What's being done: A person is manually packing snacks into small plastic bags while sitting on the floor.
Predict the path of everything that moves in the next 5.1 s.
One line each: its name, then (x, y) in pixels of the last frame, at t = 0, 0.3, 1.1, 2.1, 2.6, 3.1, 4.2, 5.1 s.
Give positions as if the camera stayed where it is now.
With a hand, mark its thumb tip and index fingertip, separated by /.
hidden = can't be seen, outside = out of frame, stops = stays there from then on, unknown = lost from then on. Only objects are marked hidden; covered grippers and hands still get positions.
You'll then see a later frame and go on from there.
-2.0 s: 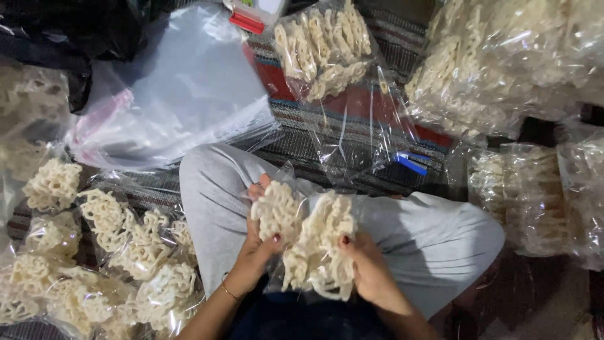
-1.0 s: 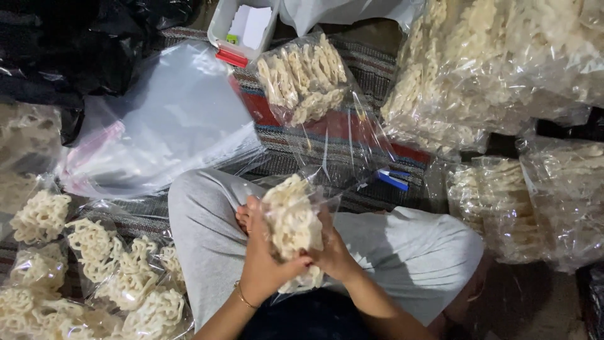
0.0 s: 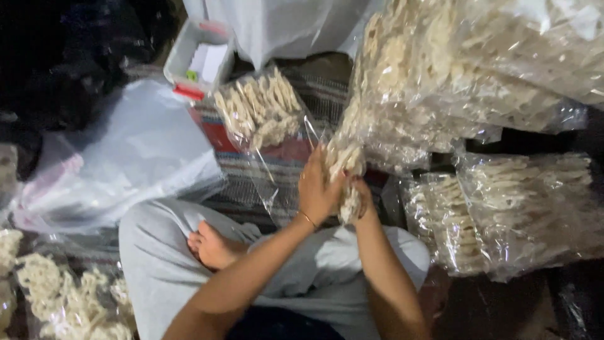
bunch of wrapped cracker packets: (345, 178) (343, 173) (360, 180) (341, 205) (301, 167) (302, 159) (309, 151) (304, 149)
left hand: (344, 170)/(323, 144) (308, 168)/(311, 162) (290, 206)/(296, 187) (291, 212)/(305, 187) (289, 216)/(307, 198) (271, 184)/(267, 185) (274, 190)/(253, 176) (294, 185)/(294, 176)
right hand: (359, 151)/(346, 150) (362, 163)/(348, 163) (396, 168)/(376, 170) (325, 201)/(330, 190) (306, 164)/(312, 150) (284, 174)/(293, 147) (301, 199)/(309, 174) (286, 183)/(291, 182)

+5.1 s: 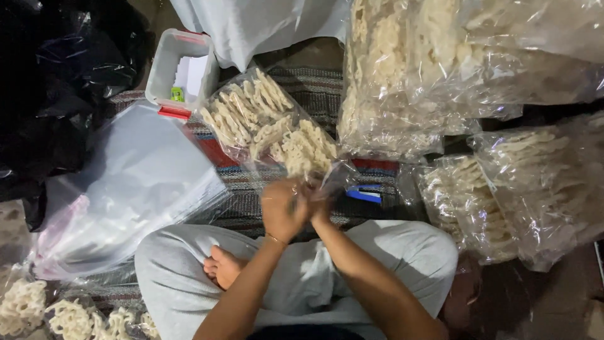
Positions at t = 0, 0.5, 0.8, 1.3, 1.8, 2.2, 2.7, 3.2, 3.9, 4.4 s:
left hand: (301, 192)/(300, 183) (273, 190)/(273, 190) (272, 189)/(277, 189) (271, 188)/(281, 191) (264, 186)/(276, 188) (267, 189)/(278, 192) (184, 267)/(173, 251) outside outside outside
right hand: (294, 187)/(299, 185) (321, 175)/(327, 173) (316, 172)/(325, 169) (303, 183)/(301, 178) (289, 175)/(285, 155) (305, 194)/(301, 179) (338, 220)/(334, 211) (331, 226)/(330, 220) (329, 227)/(329, 221) (333, 225)/(331, 219)

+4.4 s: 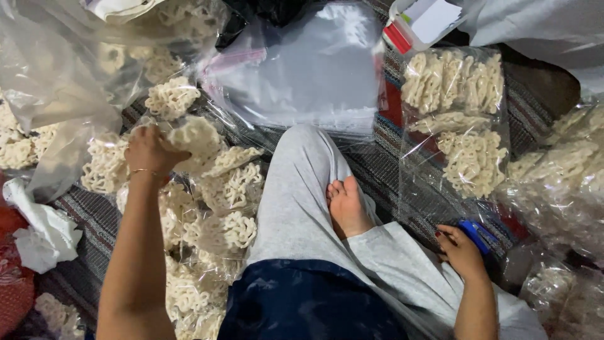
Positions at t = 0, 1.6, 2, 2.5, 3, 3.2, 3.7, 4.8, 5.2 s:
small wrapped cracker packet: (153, 137) (415, 221) (414, 219) (410, 217) (413, 217) (413, 214) (373, 205) (477, 239) (458, 233)
small wrapped cracker packet: (192, 151) (192, 151) (208, 138) (190, 100) (299, 122) (321, 135) (397, 193) (478, 233) (461, 229)
small wrapped cracker packet: (200, 135) (275, 123) (274, 123) (274, 123) (274, 123) (274, 123) (274, 123) (275, 117) (265, 104)
left hand: (190, 156)/(167, 139) (271, 124)/(269, 125) (223, 152)/(189, 146) (191, 112)/(175, 111) (275, 130)/(274, 116) (303, 142)/(300, 130) (374, 215)/(351, 179) (275, 125)/(253, 119) (265, 118)/(247, 96)
right hand: (440, 235)/(437, 228) (430, 236)/(414, 227) (429, 233)/(410, 224) (424, 232)/(408, 222) (431, 229)/(412, 229) (429, 229)/(411, 225) (373, 228)/(387, 217) (494, 253)/(477, 220) (473, 243)/(463, 218)

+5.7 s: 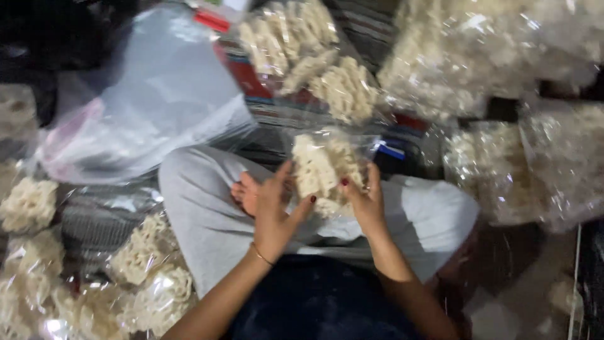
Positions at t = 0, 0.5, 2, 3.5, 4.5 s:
small wrapped cracker packet: (328, 173) (322, 195) (416, 158) (336, 132) (320, 113)
left hand: (310, 199)/(290, 165) (322, 218)/(302, 180) (351, 160)/(350, 140) (325, 145)/(306, 119) (336, 155)/(311, 118)
right hand: (344, 181)/(366, 163) (346, 200)/(345, 179) (410, 187)/(423, 163) (344, 163)/(341, 119) (327, 157)/(344, 128)

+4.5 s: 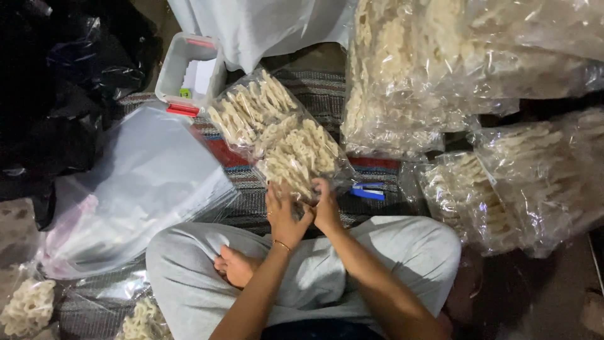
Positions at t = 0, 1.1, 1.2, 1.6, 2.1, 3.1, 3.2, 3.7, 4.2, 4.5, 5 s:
left hand: (308, 208)/(279, 178) (303, 209)/(300, 185) (309, 212)/(308, 187) (319, 222)/(314, 190) (317, 213)/(314, 187) (332, 187)/(330, 165) (329, 187)/(329, 166) (319, 190)/(323, 173) (274, 180)/(265, 168) (296, 223)/(273, 199) (274, 201)/(283, 205)
right hand: (306, 208)/(316, 178) (283, 184)/(276, 169) (290, 186)/(287, 167) (319, 179)/(324, 163) (330, 185)/(324, 178) (337, 159)/(339, 153) (343, 159)/(344, 151) (331, 182)/(331, 186) (328, 193)/(330, 190) (312, 209)/(311, 206) (291, 216)/(299, 202)

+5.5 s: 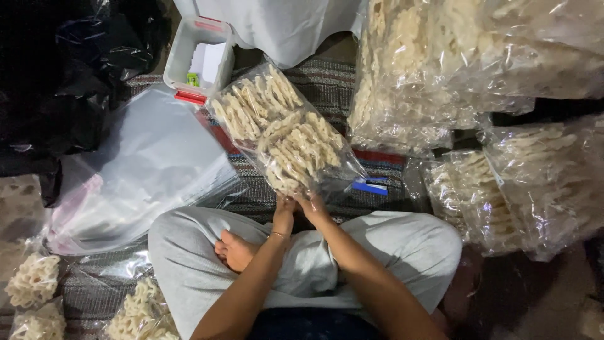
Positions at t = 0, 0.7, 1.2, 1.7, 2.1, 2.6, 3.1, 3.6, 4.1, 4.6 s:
large clear bag of cracker packets: (278, 130) (279, 140) (275, 155) (291, 176) (282, 199) (257, 185) (292, 202) (304, 198) (272, 178) (264, 177)
left hand: (292, 198)/(283, 189) (302, 221)/(270, 200) (270, 191)/(257, 166) (224, 148)/(204, 117) (189, 174)/(194, 150) (150, 159)/(149, 122) (165, 202)/(161, 143) (261, 241)/(247, 188) (255, 198)/(259, 189) (251, 195)/(259, 184)
right hand: (307, 193)/(301, 193) (356, 174)/(358, 173) (334, 195)/(351, 172) (392, 183)/(388, 174) (390, 189)/(384, 196) (393, 134)/(396, 140) (421, 189)/(432, 207) (316, 115)/(332, 121) (206, 49)/(209, 53) (222, 56)/(218, 51)

